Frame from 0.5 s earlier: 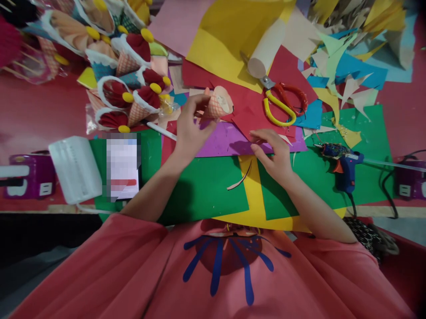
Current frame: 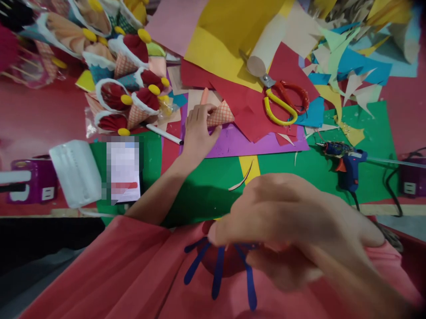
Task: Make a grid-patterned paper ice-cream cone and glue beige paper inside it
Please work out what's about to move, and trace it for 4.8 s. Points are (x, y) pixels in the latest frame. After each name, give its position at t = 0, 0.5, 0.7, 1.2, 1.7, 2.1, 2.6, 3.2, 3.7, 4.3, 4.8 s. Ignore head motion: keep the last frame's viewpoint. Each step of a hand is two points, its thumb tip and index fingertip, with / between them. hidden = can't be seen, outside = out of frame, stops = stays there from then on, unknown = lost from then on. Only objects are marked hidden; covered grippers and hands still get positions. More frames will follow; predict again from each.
grid-patterned paper cone: (221, 114) (217, 110) (201, 103) (201, 110) stops
red and yellow handled scissors: (282, 98) (282, 98) (282, 98) (282, 97) (298, 92) (315, 87) stops
large red paper sheet: (254, 106) (254, 106) (254, 106) (254, 106) (254, 106) (255, 96) (252, 98) (255, 110) (257, 150) (262, 145) (256, 150)
left hand: (220, 126)/(216, 110) (214, 121)/(210, 108) (207, 114)/(194, 89) (240, 143)/(242, 130) (226, 139)/(238, 121) (227, 137)/(233, 118) (240, 137)/(235, 116) (242, 144)/(236, 111) (217, 165)/(219, 144) (208, 156)/(209, 136) (227, 197)/(236, 168)

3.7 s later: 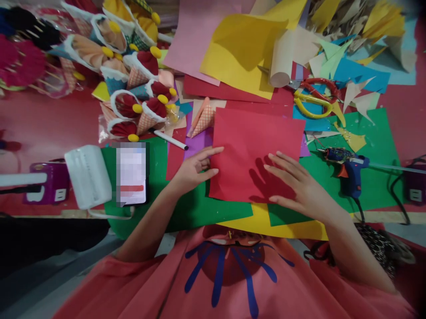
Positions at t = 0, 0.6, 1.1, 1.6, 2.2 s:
left hand: (219, 170)/(220, 149) (210, 161)/(211, 142) (228, 202)/(237, 172) (211, 181)/(219, 178) (215, 165)/(213, 148)
right hand: (266, 194)/(261, 164) (265, 188)/(260, 165) (258, 196)/(252, 177) (281, 182)/(271, 171) (257, 181)/(243, 168)

